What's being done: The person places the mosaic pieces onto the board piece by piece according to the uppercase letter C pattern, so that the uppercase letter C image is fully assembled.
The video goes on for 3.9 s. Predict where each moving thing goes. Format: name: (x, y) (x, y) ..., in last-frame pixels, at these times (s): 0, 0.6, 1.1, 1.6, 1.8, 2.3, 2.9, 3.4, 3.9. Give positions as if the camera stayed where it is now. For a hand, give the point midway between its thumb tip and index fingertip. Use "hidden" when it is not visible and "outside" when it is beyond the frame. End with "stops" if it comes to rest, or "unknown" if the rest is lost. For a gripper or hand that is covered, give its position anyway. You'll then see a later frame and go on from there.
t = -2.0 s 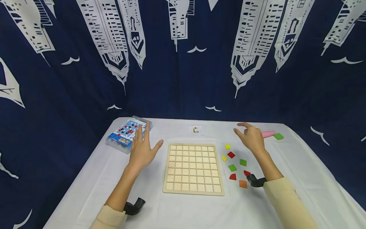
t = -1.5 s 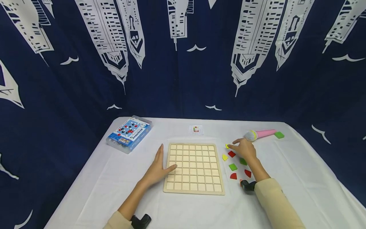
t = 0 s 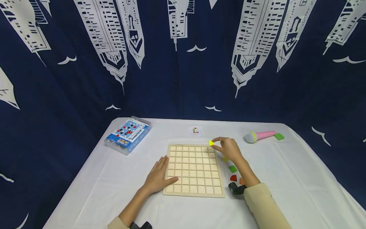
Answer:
yellow quarter-circle tile: (211, 144) (198, 153) stops
red square tile: (232, 155) (232, 155) (232, 155) (232, 155) (232, 154) (222, 150) (193, 152) stops
right hand: (216, 145) (202, 153) (204, 155) (233, 152) (236, 155) (228, 151) (198, 152) (198, 153) (219, 152)

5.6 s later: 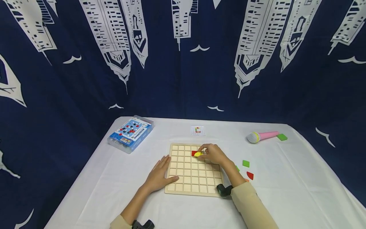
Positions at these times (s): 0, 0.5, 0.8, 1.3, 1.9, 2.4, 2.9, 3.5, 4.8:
yellow quarter-circle tile: (197, 154) (192, 154) (188, 153) stops
green square tile: (246, 163) (246, 163) (246, 163) (246, 163) (246, 163) (246, 163) (246, 163) (221, 155) (187, 158)
right hand: (202, 156) (196, 155) (192, 154) (191, 154) (203, 149) (246, 159) (252, 164) (227, 156) (193, 158)

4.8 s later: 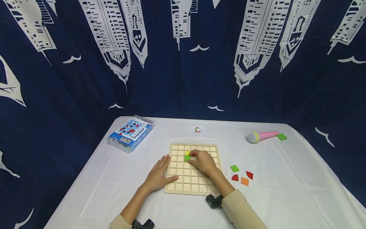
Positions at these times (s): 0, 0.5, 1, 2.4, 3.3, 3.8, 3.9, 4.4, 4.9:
green square tile: (234, 169) (234, 169) hidden (227, 160) (187, 164) stops
right hand: (192, 158) (193, 158) (211, 158) (231, 162) (191, 165) (192, 165) (192, 165) (221, 168) (240, 177)

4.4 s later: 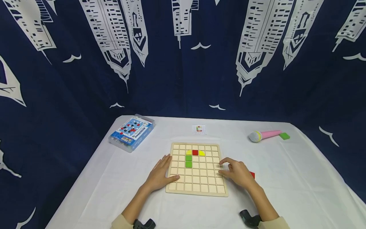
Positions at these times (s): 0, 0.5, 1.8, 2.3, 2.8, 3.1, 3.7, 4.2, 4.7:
red quarter-circle tile: (237, 177) (237, 177) (216, 166) (190, 170) stops
right hand: (223, 168) (242, 177) (220, 168) (193, 171) (192, 171) (192, 171) (216, 170) (245, 176) (252, 182)

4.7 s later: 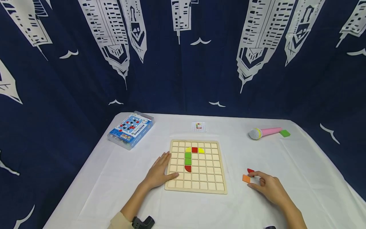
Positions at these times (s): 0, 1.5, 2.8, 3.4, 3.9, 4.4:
orange square tile: (246, 179) (202, 165) (195, 169) stops
red quarter-circle tile: (250, 170) (250, 170) (250, 170) (250, 170) (250, 171) (233, 169)
right hand: (252, 180) (207, 166) (213, 170) (248, 171) (253, 171) (237, 170)

